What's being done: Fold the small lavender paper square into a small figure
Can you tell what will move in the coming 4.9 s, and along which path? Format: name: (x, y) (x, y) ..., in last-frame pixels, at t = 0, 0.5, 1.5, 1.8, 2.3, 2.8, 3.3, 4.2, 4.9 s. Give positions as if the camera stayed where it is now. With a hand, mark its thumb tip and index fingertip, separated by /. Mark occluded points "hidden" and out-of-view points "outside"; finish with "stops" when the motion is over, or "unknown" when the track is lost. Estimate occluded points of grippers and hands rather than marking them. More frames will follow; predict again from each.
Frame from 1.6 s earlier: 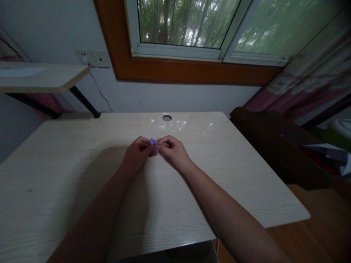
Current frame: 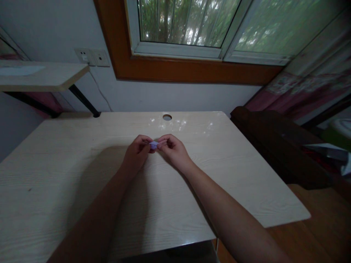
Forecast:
right hand: (158, 146)/(158, 143) (160, 144)/(161, 141) (161, 143)/(159, 140) (162, 141)/(160, 139) (162, 141)/(160, 140) (164, 139)/(162, 138) (160, 144)/(159, 140) (160, 143)/(157, 144) (158, 146)/(156, 145)

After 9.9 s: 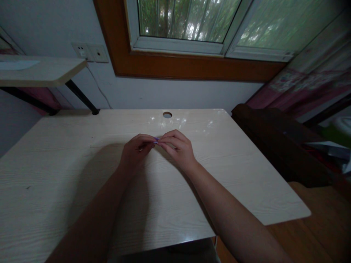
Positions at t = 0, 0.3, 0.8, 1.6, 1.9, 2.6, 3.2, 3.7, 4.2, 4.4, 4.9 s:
right hand: (161, 144)/(158, 144) (161, 143)/(159, 143) (161, 144)/(159, 143) (158, 144)/(158, 139) (158, 144)/(158, 143) (159, 143)/(159, 139) (160, 142)/(161, 139) (160, 143)/(159, 140) (160, 142)/(162, 138) (162, 140)/(163, 136) (162, 140)/(162, 141)

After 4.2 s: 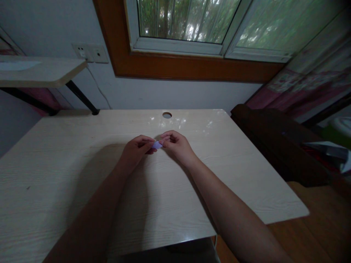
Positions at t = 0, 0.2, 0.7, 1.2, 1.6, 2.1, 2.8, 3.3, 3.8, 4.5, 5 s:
right hand: (160, 142)/(162, 138) (162, 140)/(163, 137) (162, 140)/(162, 141) (160, 144)/(160, 145) (160, 143)/(161, 143) (160, 142)/(160, 143) (161, 141)/(163, 137) (160, 144)/(162, 135) (160, 142)/(163, 137) (160, 142)/(159, 144) (159, 141)/(160, 144)

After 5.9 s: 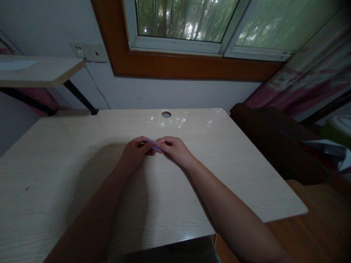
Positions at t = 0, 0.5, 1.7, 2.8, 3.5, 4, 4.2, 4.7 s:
left hand: (155, 142)/(154, 145) (150, 139)/(149, 143) (150, 139)/(149, 143) (154, 144)/(155, 140) (152, 144)/(155, 143) (154, 144)/(152, 144) (153, 143)/(151, 138) (154, 144)/(150, 143)
right hand: (156, 145)/(157, 149) (158, 146)/(157, 148) (159, 141)/(157, 144) (157, 144)/(157, 142) (157, 144)/(158, 146) (156, 144)/(158, 145) (156, 142)/(159, 142) (161, 136)/(160, 139)

